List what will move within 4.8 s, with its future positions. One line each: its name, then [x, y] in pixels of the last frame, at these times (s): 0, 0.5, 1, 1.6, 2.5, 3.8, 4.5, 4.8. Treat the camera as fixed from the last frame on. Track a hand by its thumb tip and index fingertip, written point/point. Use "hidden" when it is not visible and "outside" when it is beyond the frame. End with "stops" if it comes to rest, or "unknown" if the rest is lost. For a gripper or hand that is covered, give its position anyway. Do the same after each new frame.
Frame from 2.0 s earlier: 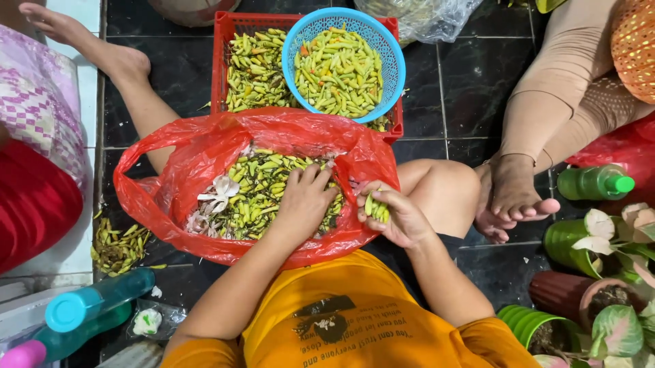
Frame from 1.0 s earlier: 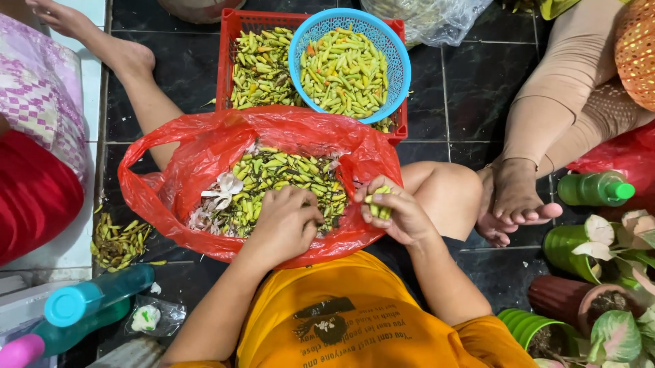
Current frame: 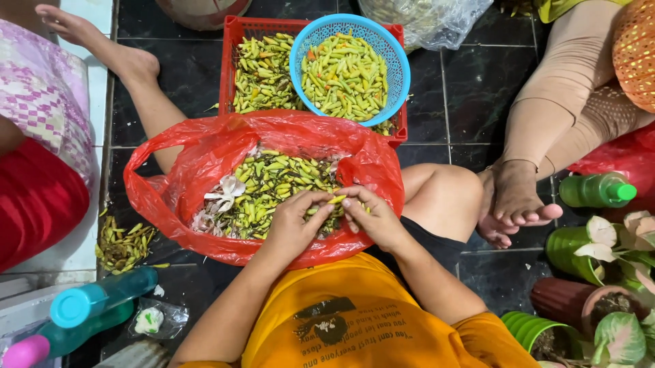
handful of green chilies: [353, 203] [351, 205] [354, 212] [343, 205] [353, 206] [344, 214] [346, 213] [358, 210]
left hand: [333, 209]/[333, 199] [324, 218]/[327, 214] [326, 214]/[328, 218] [289, 185]/[296, 184] [295, 200]/[298, 197] [321, 219]/[320, 209] [306, 226]/[317, 209] [314, 235]/[311, 228]
right hand: [347, 201]/[338, 191] [339, 204]/[335, 196] [342, 195]/[335, 193] [328, 206]/[327, 203] [338, 205]/[335, 197] [325, 225]/[321, 206] [340, 198]/[335, 199] [353, 189]/[351, 196]

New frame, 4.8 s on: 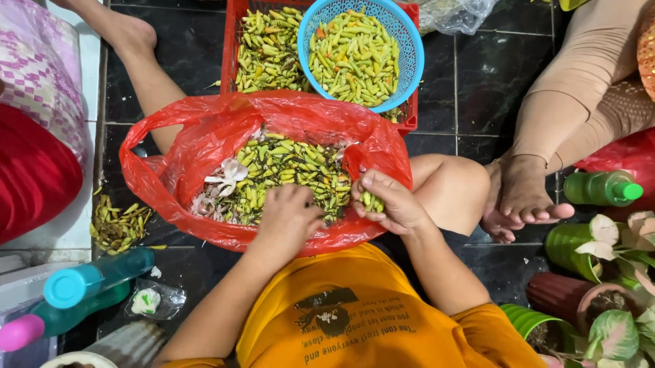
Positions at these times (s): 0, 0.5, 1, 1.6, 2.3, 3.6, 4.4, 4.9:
handful of green chilies: [372, 201] [387, 197] [363, 211] [377, 212] [384, 200] hidden [378, 191] [388, 194]
left hand: [324, 224]/[321, 217] [338, 214]/[329, 205] [339, 212]/[342, 207] [347, 214]/[350, 220] [352, 206]/[356, 213] [343, 198]/[332, 193] [339, 208]/[345, 203] [349, 201]/[347, 190]
right hand: [367, 179]/[364, 186] [374, 191]/[370, 184] [344, 212]/[342, 198] [358, 221]/[356, 213] [365, 213]/[362, 205] [354, 199]/[358, 195] [381, 171]/[375, 176] [371, 194]/[369, 181]

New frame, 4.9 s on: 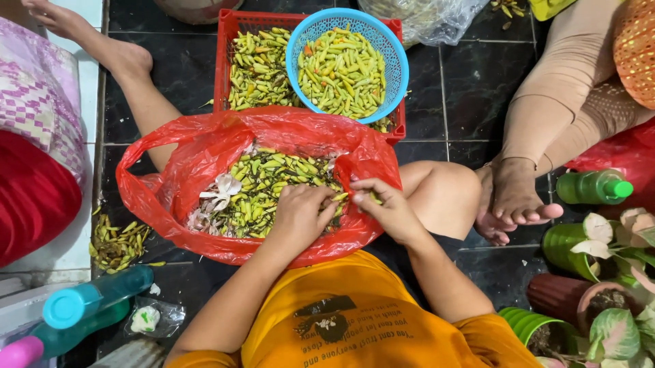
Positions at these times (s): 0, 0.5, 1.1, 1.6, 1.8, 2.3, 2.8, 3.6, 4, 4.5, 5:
handful of green chilies: [372, 198] [359, 203] [379, 198] hidden hidden hidden [373, 212] [350, 202] [371, 200] [374, 196] [358, 201]
white garlic peel: hidden hidden hidden [337, 218] [340, 216] [346, 215] [353, 206] [344, 200] [339, 197] stops
left hand: [335, 207]/[333, 197] [321, 217]/[325, 210] [338, 194]/[328, 194] [331, 215]/[329, 219] [334, 224]/[329, 227] [340, 191]/[336, 190] [335, 192]/[337, 184] [323, 213]/[318, 181] [322, 223]/[319, 217] [344, 219]/[338, 209] [329, 213]/[329, 196]
right hand: [356, 200]/[354, 186] [346, 202]/[343, 197] [382, 181]/[374, 183] [341, 211]/[335, 208] [345, 203]/[339, 205] [353, 210]/[353, 204] [365, 192]/[359, 193] [339, 200]/[334, 197] [367, 188]/[363, 180] [365, 197]/[360, 190] [345, 203]/[343, 192]

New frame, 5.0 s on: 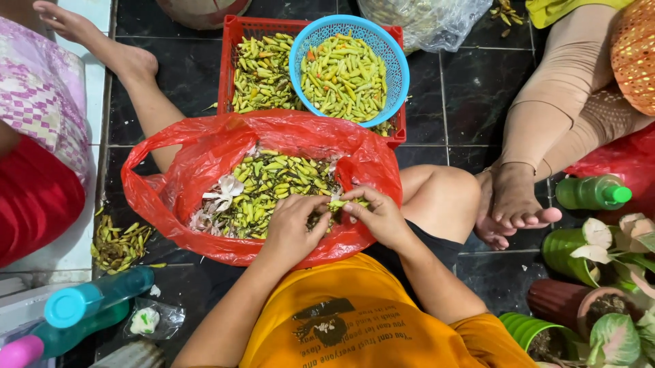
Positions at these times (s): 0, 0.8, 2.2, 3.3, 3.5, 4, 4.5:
handful of green chilies: [357, 204] [373, 204] hidden [339, 215] [326, 208] [337, 207] hidden
left hand: [329, 216]/[329, 200] [315, 233]/[314, 229] [269, 228]/[265, 214] [292, 222]/[294, 199] [301, 226]/[284, 188] [289, 213]/[295, 201] [269, 216]/[260, 212]
right hand: [345, 207]/[342, 196] [374, 187]/[366, 186] [320, 214]/[325, 215] [331, 196]/[327, 206] [309, 216]/[305, 210] [332, 190]/[329, 192] [319, 204]/[317, 204]

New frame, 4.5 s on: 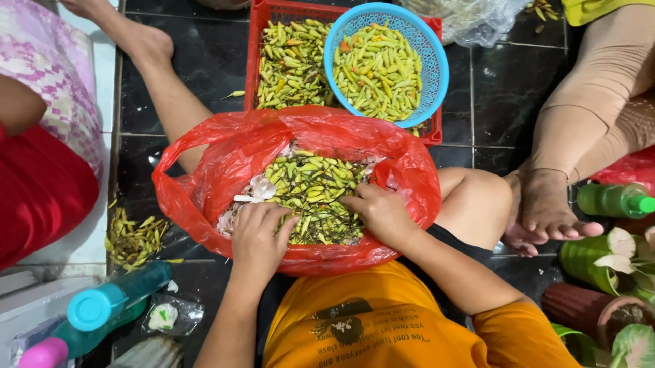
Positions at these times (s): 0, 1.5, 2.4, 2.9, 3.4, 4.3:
wilted yellowish chili: hidden hidden hidden [298, 246] [161, 228] hidden
left hand: [299, 217]/[290, 213] [295, 220]/[298, 208] [308, 249]/[306, 241] [312, 243]/[308, 232] [163, 234]/[158, 230] [306, 214]/[294, 209]
right hand: [348, 203]/[344, 202] [398, 96]/[402, 65] [332, 231]/[328, 226] [333, 234]/[329, 228] [338, 221]/[334, 213] [339, 227]/[343, 216]

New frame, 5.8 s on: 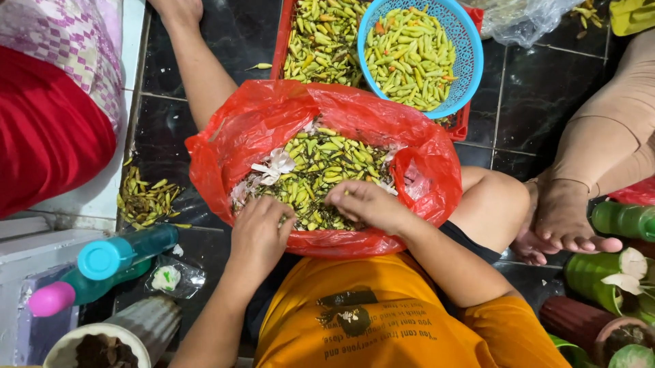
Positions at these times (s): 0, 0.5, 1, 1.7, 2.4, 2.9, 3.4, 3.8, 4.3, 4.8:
small handful of green chilies: hidden hidden [337, 204] [354, 205] [357, 197] [354, 212] [354, 240] [372, 215] [357, 194] [354, 201]
left hand: [293, 223]/[290, 217] [315, 224]/[304, 222] [319, 211]/[315, 198] [306, 223]/[301, 214] [331, 211]/[326, 205] [333, 216]/[335, 217] [303, 222]/[297, 218] [318, 225]/[307, 221] [325, 213]/[326, 202] [342, 218]/[338, 222]
right hand: [337, 196]/[331, 201] [323, 218]/[325, 208] [347, 169]/[317, 187] [356, 183]/[342, 192] [341, 205]/[338, 192] [347, 205]/[340, 204] [345, 251]/[343, 250] [361, 204]/[356, 200] [350, 196]/[346, 192] [348, 196]/[345, 201]

